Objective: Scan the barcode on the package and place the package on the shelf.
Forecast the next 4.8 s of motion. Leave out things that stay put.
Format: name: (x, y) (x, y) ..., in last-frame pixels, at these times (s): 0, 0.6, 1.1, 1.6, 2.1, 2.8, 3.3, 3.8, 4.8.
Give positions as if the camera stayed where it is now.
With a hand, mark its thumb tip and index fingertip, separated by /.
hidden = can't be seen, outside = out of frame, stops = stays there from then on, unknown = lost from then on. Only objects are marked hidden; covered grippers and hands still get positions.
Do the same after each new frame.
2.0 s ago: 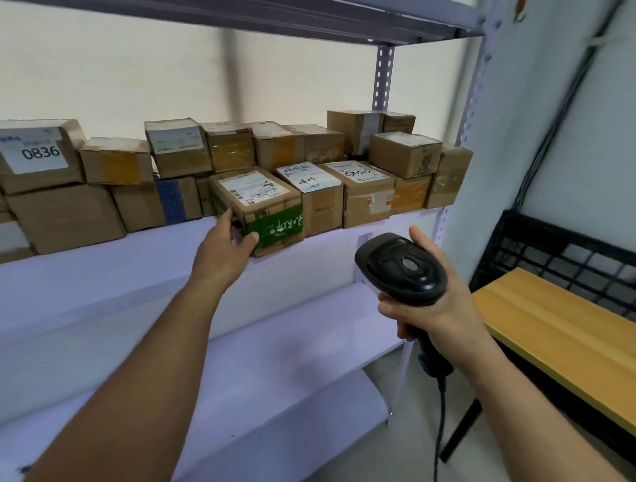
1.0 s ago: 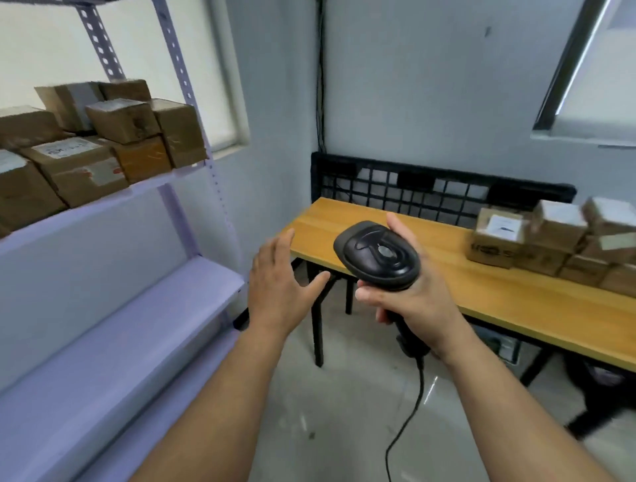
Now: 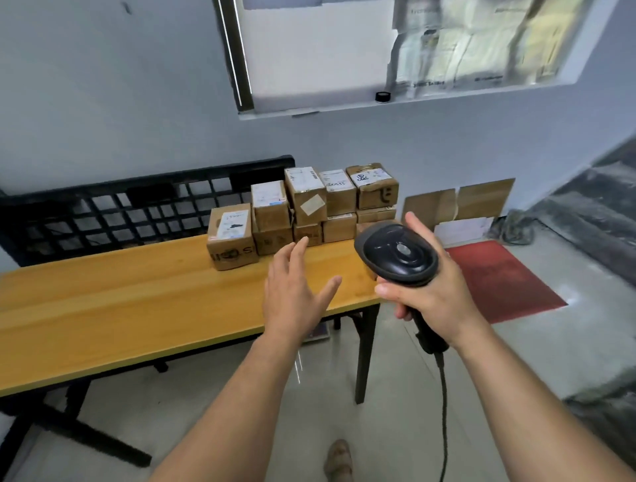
black handheld barcode scanner: (401, 262) (421, 208) (425, 222) (415, 240) (402, 206) (389, 168) (388, 178) (306, 227) outside
flat cardboard box with red stripe: hidden (383, 220) (388, 232) (389, 235) (364, 190) (307, 169) (300, 190) (186, 229) outside
left hand: (339, 271)/(303, 231) (369, 222)/(347, 199) (380, 239)/(354, 231) (382, 251)/(356, 244) (342, 215)/(322, 195) (274, 179)/(261, 155) (271, 206)/(245, 184) (191, 275)/(124, 259) unknown
right hand: (373, 292)/(407, 213) (405, 227)/(425, 181) (412, 239)/(424, 201) (410, 255)/(407, 223) (398, 223)/(388, 181) (386, 193)/(371, 134) (389, 206)/(365, 148) (310, 272)/(277, 185) outside

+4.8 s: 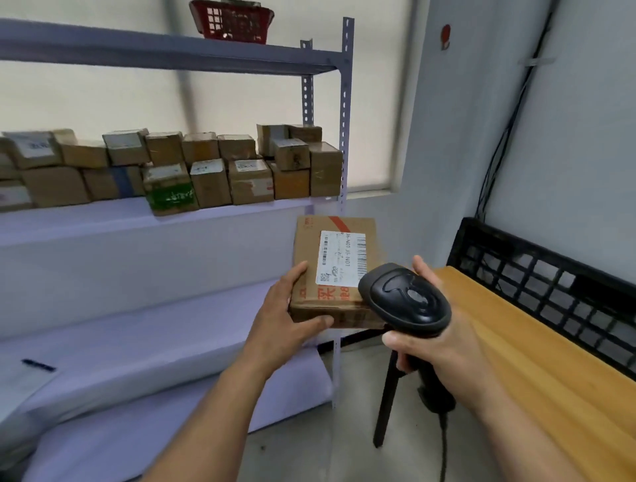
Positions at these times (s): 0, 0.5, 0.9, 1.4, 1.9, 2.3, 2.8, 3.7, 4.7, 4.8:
black handheld barcode scanner: (409, 309) (305, 249) (202, 222) (153, 211) (154, 214) (174, 225) (288, 276) outside outside outside
flat cardboard box with red stripe: (338, 268) (230, 234) (109, 204) (96, 195) (115, 198) stops
left hand: (331, 318)/(306, 259) (224, 271)/(192, 229) (105, 242)/(65, 203) (88, 215)/(63, 188) (109, 211)/(75, 185) (119, 221)/(93, 200) (253, 267)/(240, 240) (566, 367)/(542, 318) outside outside
right hand: (382, 350)/(412, 258) (278, 283)/(298, 210) (183, 250)/(198, 186) (142, 235)/(154, 179) (145, 237)/(155, 184) (163, 250)/(177, 194) (266, 302)/(295, 238) (611, 442)/outside outside outside

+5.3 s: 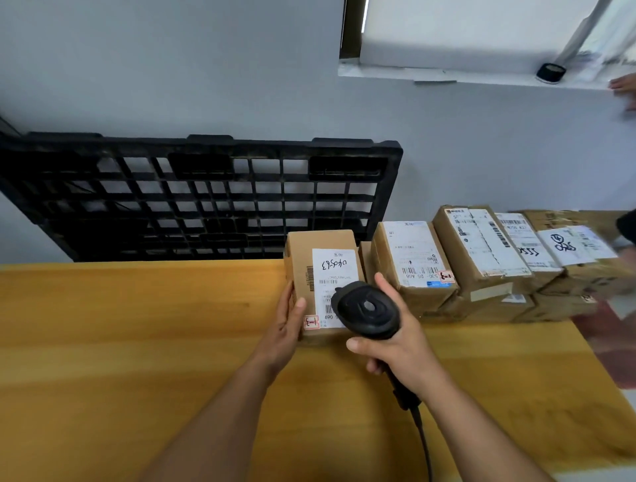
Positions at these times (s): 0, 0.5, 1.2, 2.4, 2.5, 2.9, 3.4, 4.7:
black handheld barcode scanner: (370, 317) (435, 362) outside hidden hidden hidden hidden hidden
cardboard box with black lettering, marked 040563: (323, 280) (287, 274) (223, 391) hidden hidden hidden hidden hidden
left hand: (305, 302)/(292, 279) (299, 339)/(229, 253) (253, 464)/(102, 348) unknown
right hand: (348, 349)/(374, 273) (404, 435)/(425, 273) outside/(500, 458) unknown

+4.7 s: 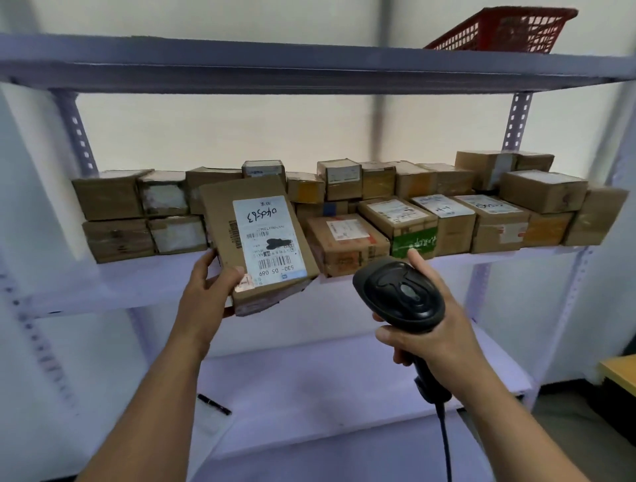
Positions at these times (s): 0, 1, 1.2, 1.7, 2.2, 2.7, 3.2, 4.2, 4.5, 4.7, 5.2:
black handheld barcode scanner: (403, 303) (385, 287) (414, 294) (599, 350) outside hidden hidden hidden hidden hidden hidden
cardboard box with black lettering, marked 040563: (258, 241) (279, 239) (283, 237) (307, 249) stops
left hand: (236, 269)/(222, 246) (285, 243)/(241, 219) (293, 241)/(249, 214) (477, 318)/(438, 281) outside outside outside unknown
right hand: (378, 337)/(408, 252) (364, 317)/(390, 244) (391, 323)/(419, 248) (559, 385)/(620, 295) outside unknown

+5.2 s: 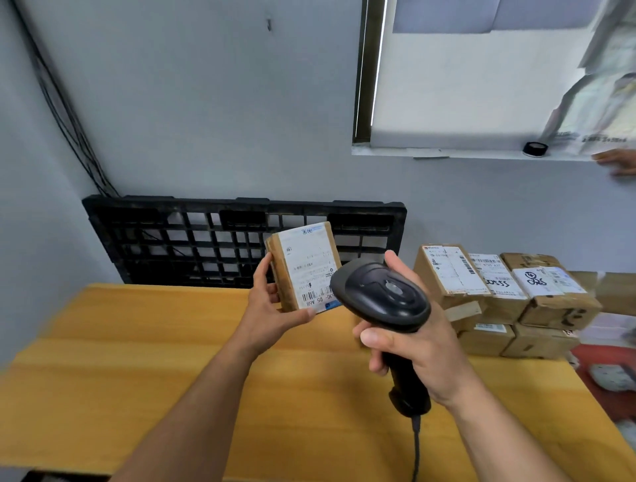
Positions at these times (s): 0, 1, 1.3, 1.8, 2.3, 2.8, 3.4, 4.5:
black handheld barcode scanner: (386, 305) (390, 450) outside outside hidden hidden hidden hidden
small cardboard box with white and blue label: (305, 267) (255, 327) (235, 360) (164, 447) outside hidden hidden hidden
left hand: (313, 316)/(271, 254) (274, 397)/(203, 312) (260, 436)/(169, 354) outside/(57, 451) outside unknown
right hand: (360, 344)/(384, 251) outside/(373, 352) outside/(404, 436) outside unknown

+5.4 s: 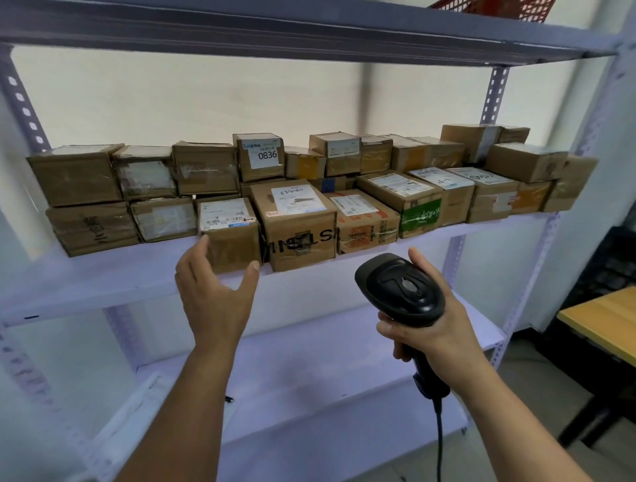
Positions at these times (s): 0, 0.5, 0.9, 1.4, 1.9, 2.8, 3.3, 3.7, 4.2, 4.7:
black handheld barcode scanner: (404, 298) (603, 349) outside outside outside hidden hidden hidden hidden hidden
left hand: (254, 264)/(206, 239) (476, 325)/(447, 287) outside outside outside unknown
right hand: (379, 330)/(408, 251) (575, 384)/(633, 301) outside outside unknown

